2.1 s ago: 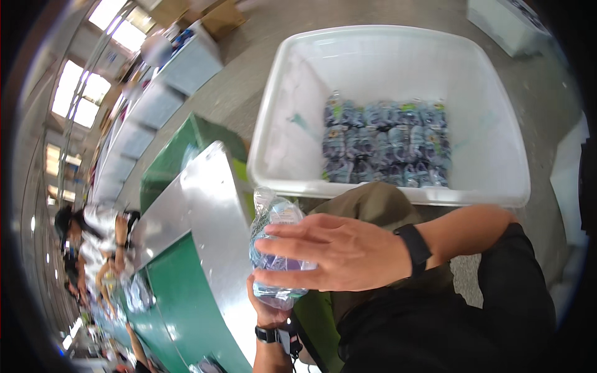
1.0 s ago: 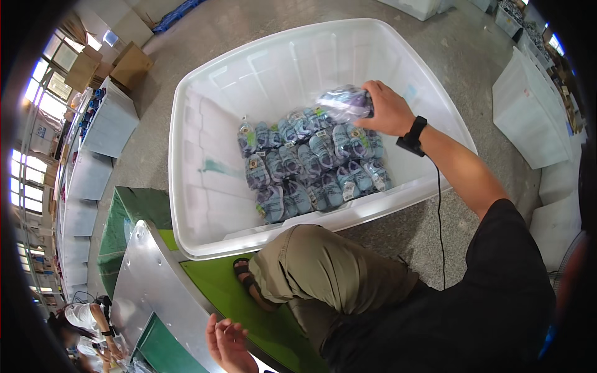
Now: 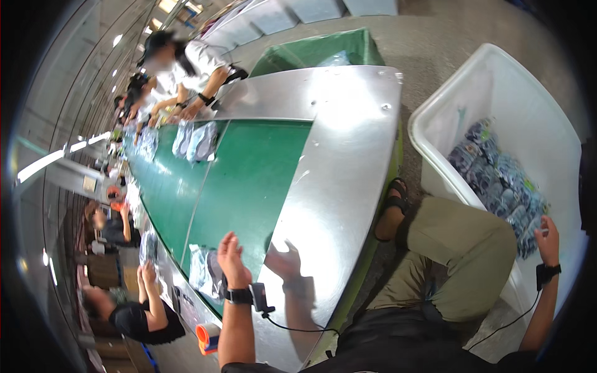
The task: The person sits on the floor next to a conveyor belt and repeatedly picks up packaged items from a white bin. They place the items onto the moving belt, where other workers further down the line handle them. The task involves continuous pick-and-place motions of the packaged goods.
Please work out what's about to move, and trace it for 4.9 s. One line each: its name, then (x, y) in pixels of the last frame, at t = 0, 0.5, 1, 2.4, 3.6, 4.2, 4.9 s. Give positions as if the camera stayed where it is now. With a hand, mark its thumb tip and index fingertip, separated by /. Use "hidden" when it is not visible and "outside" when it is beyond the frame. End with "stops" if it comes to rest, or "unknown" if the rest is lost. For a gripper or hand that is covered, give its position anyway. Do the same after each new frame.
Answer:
bagged pair of blue sandals: (207, 270) (214, 274) (210, 271) (415, 220) (522, 267) hidden hidden
left hand: (234, 238)/(232, 233) (202, 273)/(194, 273) (232, 286)/(206, 261) (371, 224)/(399, 220) (317, 210)/(327, 207) (296, 202)/(303, 197) (293, 203)/(295, 199)
right hand: (539, 232)/(544, 218) (536, 226)/(539, 210) (535, 223)/(539, 206) (474, 224)/(461, 201) (540, 274)/(549, 270) (532, 249)/(535, 232) (515, 234)/(512, 233)

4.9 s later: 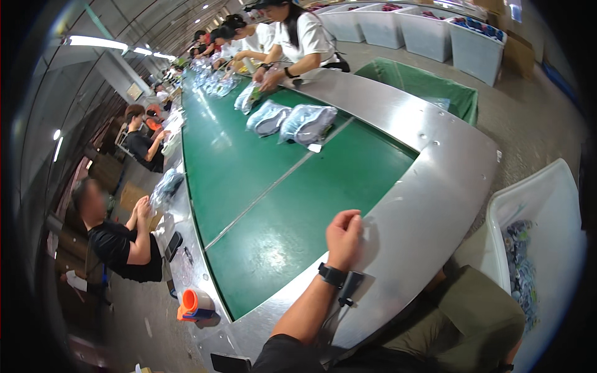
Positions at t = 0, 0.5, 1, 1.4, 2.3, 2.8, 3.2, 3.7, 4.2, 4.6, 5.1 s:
left hand: (358, 216)/(360, 213) (370, 216)/(370, 213) (370, 212)/(369, 210) (368, 211)/(368, 208) (363, 213)/(364, 212) (357, 213)/(358, 211) stops
right hand: (512, 331)/(509, 330) (514, 325)/(509, 325) (520, 318)/(516, 323) (519, 319)/(514, 325) (516, 328)/(513, 331) (513, 333)/(508, 337) stops

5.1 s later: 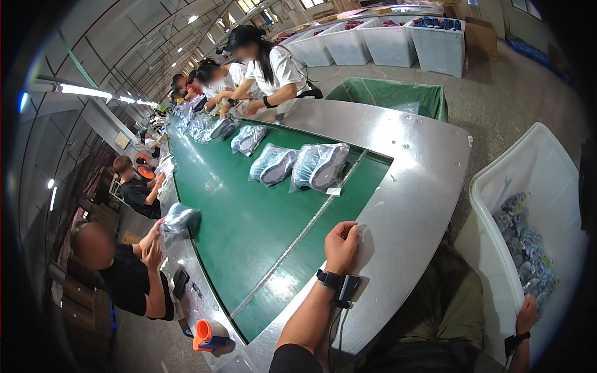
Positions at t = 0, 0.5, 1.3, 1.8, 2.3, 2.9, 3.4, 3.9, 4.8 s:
bagged pair of blue sandals: (180, 221) (180, 221) (261, 232) (363, 240) (563, 286) hidden (542, 295) hidden hidden
bagged pair of blue sandals: (320, 167) (320, 167) (320, 167) (320, 167) (320, 167) (320, 167) (320, 167) (320, 167) (338, 188)
left hand: (355, 227)/(355, 225) (352, 227)/(353, 223) (253, 250)/(237, 233) (286, 237)/(303, 228) (446, 274)/(465, 270) (478, 279)/(483, 276) (418, 259)/(420, 254) (375, 230)/(373, 219) (339, 216)/(320, 197)
right hand: (530, 296)/(527, 301) (531, 296)/(527, 301) (521, 297)/(518, 303) (520, 292)/(523, 285) (477, 320)/(495, 288) (556, 291)/(562, 274) (522, 322)/(527, 315) (524, 310)/(522, 309) (527, 303)/(523, 304)

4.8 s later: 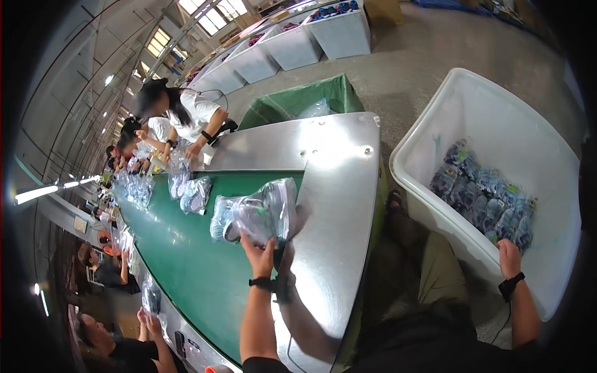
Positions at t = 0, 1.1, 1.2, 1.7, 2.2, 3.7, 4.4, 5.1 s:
bagged pair of blue sandals: (265, 214) (404, 252) (417, 257) (495, 208) (500, 230) hidden hidden hidden
bagged pair of blue sandals: (224, 219) (224, 219) (224, 219) (224, 219) (224, 219) (263, 222) (314, 270) (440, 266)
left hand: (272, 240)/(250, 228) (380, 271)/(350, 241) (394, 273)/(367, 245) (353, 265)/(350, 250) (319, 268)/(317, 259) (252, 236)/(255, 243) (269, 276)/(265, 261) (406, 286)/(380, 252)
right hand: (504, 244)/(500, 247) (443, 264)/(433, 247) (439, 266)/(431, 245) (521, 205)/(510, 199) (508, 220)/(510, 223) (501, 246)/(501, 248) (501, 245)/(501, 246) (439, 279)/(432, 253)

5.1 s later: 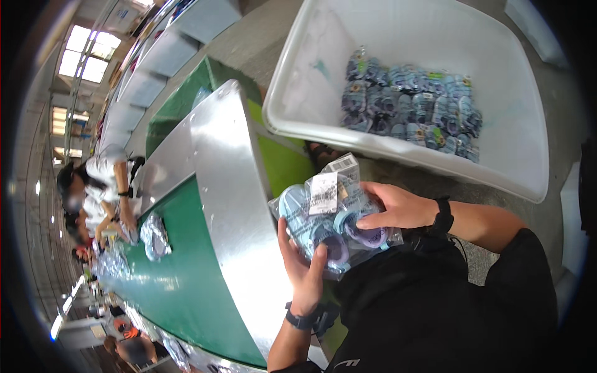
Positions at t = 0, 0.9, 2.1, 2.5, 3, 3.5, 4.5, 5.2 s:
bagged pair of blue sandals: (331, 219) (411, 117) hidden hidden hidden hidden hidden hidden
bagged pair of blue sandals: (177, 352) (177, 352) (177, 352) (177, 352) (177, 352) (177, 352) (217, 324) (222, 264)
left hand: (323, 245)/(284, 219) (259, 247)/(254, 239) (263, 237)/(262, 225) (269, 232)/(269, 220) (264, 234)/(266, 222) (257, 244)/(259, 234) (228, 329)/(199, 320) (182, 316)/(186, 297)
right hand: (359, 222)/(343, 193) (414, 104)/(420, 107) (425, 120)/(424, 123) (424, 110)/(425, 115) (424, 113)/(426, 118) (423, 113)/(422, 116) (420, 121)/(418, 124) (351, 170)/(340, 162)

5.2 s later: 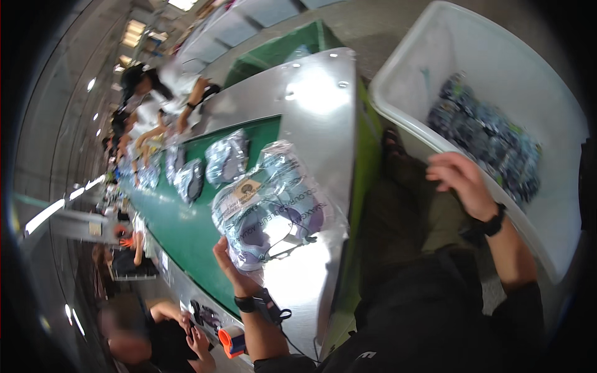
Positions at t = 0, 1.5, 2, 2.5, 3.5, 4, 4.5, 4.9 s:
bagged pair of blue sandals: (275, 210) (497, 141) (512, 140) hidden hidden hidden hidden hidden
bagged pair of blue sandals: (227, 158) (227, 158) (227, 158) (227, 158) (243, 176) (296, 192) (318, 190) (410, 257)
left hand: (217, 242)/(232, 225) (301, 203)/(303, 194) (303, 203)/(303, 195) (265, 177)/(263, 172) (252, 198)/(239, 190) (269, 212)/(255, 207) (297, 211)/(285, 191) (388, 256)/(380, 209)
right hand: (445, 171)/(436, 161) (501, 135)/(510, 134) (475, 137)/(479, 133) (476, 181)/(480, 164) (472, 177)/(478, 165) (475, 174)/(480, 161) (475, 172)/(479, 161) (434, 224)/(417, 218)

